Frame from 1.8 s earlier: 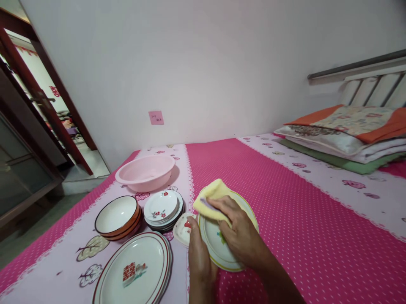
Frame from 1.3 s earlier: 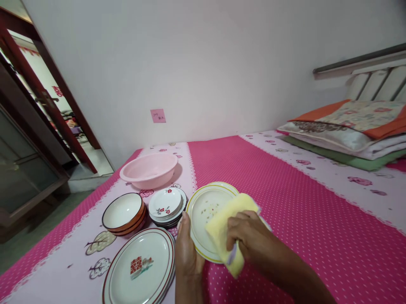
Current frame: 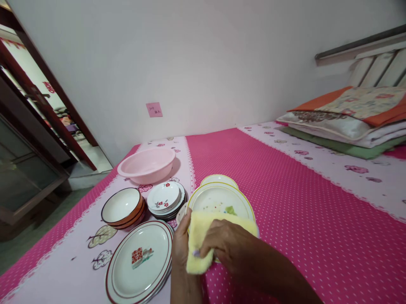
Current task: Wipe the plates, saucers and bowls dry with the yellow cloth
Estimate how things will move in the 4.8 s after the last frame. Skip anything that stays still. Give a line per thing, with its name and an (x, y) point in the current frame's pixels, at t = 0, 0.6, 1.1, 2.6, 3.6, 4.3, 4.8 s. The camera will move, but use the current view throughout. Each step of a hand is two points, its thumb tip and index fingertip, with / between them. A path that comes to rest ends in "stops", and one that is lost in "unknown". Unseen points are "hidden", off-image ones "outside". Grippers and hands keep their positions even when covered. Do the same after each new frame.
yellow cloth: (206, 234) (230, 192) (224, 190) (257, 192) (204, 220) (225, 187) (250, 196)
yellow-rimmed plate with green flowers: (221, 218) (220, 222) (232, 236) (219, 198) (195, 202) (225, 221) (217, 212)
left hand: (192, 207)/(200, 200) (194, 206)/(196, 196) (222, 220)/(216, 202) (194, 201)/(189, 193) (186, 214)/(192, 199) (220, 228)/(216, 199) (194, 213)/(196, 198)
right hand: (216, 249)/(201, 257) (236, 204)/(221, 198) (227, 204)/(214, 184) (243, 193)/(242, 187) (213, 221)/(194, 213) (233, 199)/(222, 180) (247, 192)/(244, 181)

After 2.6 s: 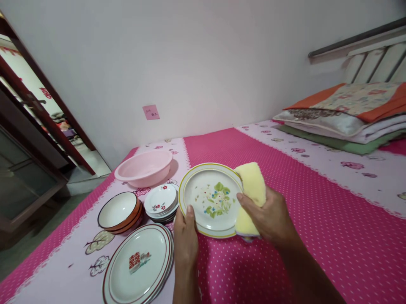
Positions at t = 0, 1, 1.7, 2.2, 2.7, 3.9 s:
yellow cloth: (251, 193) (197, 223) (218, 190) (244, 197) (221, 191) (249, 192)
yellow-rimmed plate with green flowers: (214, 200) (190, 205) (220, 224) (212, 214) (217, 224) (205, 216)
left hand: (190, 204)/(186, 196) (181, 218)/(187, 202) (215, 231)/(211, 201) (190, 216)/(191, 200) (192, 208)/(206, 198) (172, 212)/(187, 201)
right hand: (237, 194)/(237, 188) (207, 224)/(187, 217) (227, 201)/(215, 182) (242, 193)/(239, 182) (224, 202)/(213, 184) (252, 197)/(239, 185)

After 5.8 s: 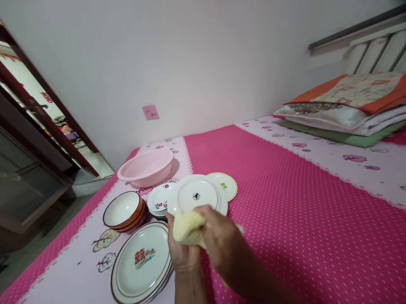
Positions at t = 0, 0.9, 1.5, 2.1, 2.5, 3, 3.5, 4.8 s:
yellow cloth: (189, 227) (216, 219) (259, 228) (256, 229) (254, 228) (251, 227) (248, 228) outside
yellow-rimmed plate with green flowers: (197, 203) (195, 183) (226, 188) (228, 198) (223, 194) (221, 190) (217, 187) (217, 187)
left hand: (169, 213)/(182, 200) (189, 201)/(189, 183) (227, 203)/(226, 208) (227, 208)/(228, 211) (222, 207)/(224, 209) (219, 204)/(221, 203) (218, 203)/(219, 201) (244, 289)/(241, 266)
right hand: (203, 225)/(193, 222) (217, 209)/(211, 207) (247, 193)/(243, 197) (244, 199)/(241, 206) (245, 198)/(244, 204) (243, 196)/(238, 196) (238, 195)/(233, 193) outside/(256, 282)

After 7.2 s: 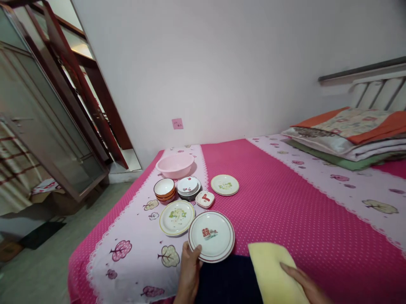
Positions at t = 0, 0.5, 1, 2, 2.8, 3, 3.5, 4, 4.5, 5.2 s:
yellow cloth: (274, 274) (231, 212) (215, 227) (233, 220) (232, 244) (252, 225) (210, 220) (237, 219) (241, 253) (268, 255)
red-rimmed plate with red emblem: (211, 236) (224, 226) (225, 226) stops
left hand: (201, 243)/(195, 238) (217, 233)/(214, 224) (215, 235)/(210, 221) (200, 223)/(213, 223) (211, 226)/(216, 227) (215, 230)/(215, 229) (220, 236)/(217, 228) (219, 234)/(215, 225) (217, 230)/(215, 229) (230, 249)/(234, 232)
right hand: (279, 254)/(271, 251) (240, 224)/(232, 215) (215, 231)/(210, 228) (234, 217)/(230, 210) (241, 249)/(229, 248) (256, 231)/(247, 229) (211, 225)/(203, 221) (240, 229)/(231, 219) (246, 240)/(238, 237) (269, 244)/(265, 247)

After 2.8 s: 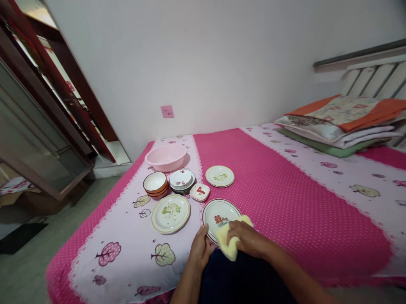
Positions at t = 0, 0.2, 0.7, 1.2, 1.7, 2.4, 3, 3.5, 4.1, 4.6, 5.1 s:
yellow cloth: (230, 238) (250, 217) (206, 215) (234, 211) (240, 249) (266, 247) (257, 228) (206, 221) (242, 227) (216, 212) (241, 246)
red-rimmed plate with red emblem: (222, 221) (223, 223) (226, 222) (223, 222) (224, 222) (224, 220) (227, 230) (229, 230) (227, 230) (226, 231) (224, 228)
left hand: (207, 222)/(213, 222) (212, 225)/(212, 223) (218, 231)/(214, 223) (216, 229)/(212, 220) (214, 225)/(212, 224) (228, 243)/(232, 226) (219, 234)/(215, 222) (222, 243)/(214, 224) (222, 240)/(215, 223) (197, 226)/(214, 222) (207, 227)/(216, 224)
right hand: (240, 244)/(227, 243) (255, 223)/(245, 222) (208, 221)/(199, 216) (237, 222)/(228, 212) (245, 235)/(236, 231) (267, 235)/(263, 239) (256, 220)/(252, 217) (207, 226)/(203, 223) (251, 237)/(243, 234) (216, 218)/(207, 212) (248, 255)/(235, 256)

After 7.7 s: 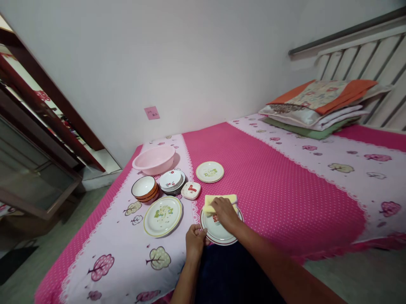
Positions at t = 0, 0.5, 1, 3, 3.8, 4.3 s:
yellow cloth: (217, 203) (214, 246) (245, 201) (248, 199) stops
red-rimmed plate with red emblem: (221, 222) (222, 219) (223, 223) (210, 170) stops
left hand: (209, 227)/(202, 228) (208, 227)/(201, 230) (214, 228)/(212, 231) (237, 201)/(239, 209) (242, 243)/(242, 240) unknown
right hand: (215, 208)/(211, 208) (220, 243)/(215, 241) (252, 191)/(249, 191) stops

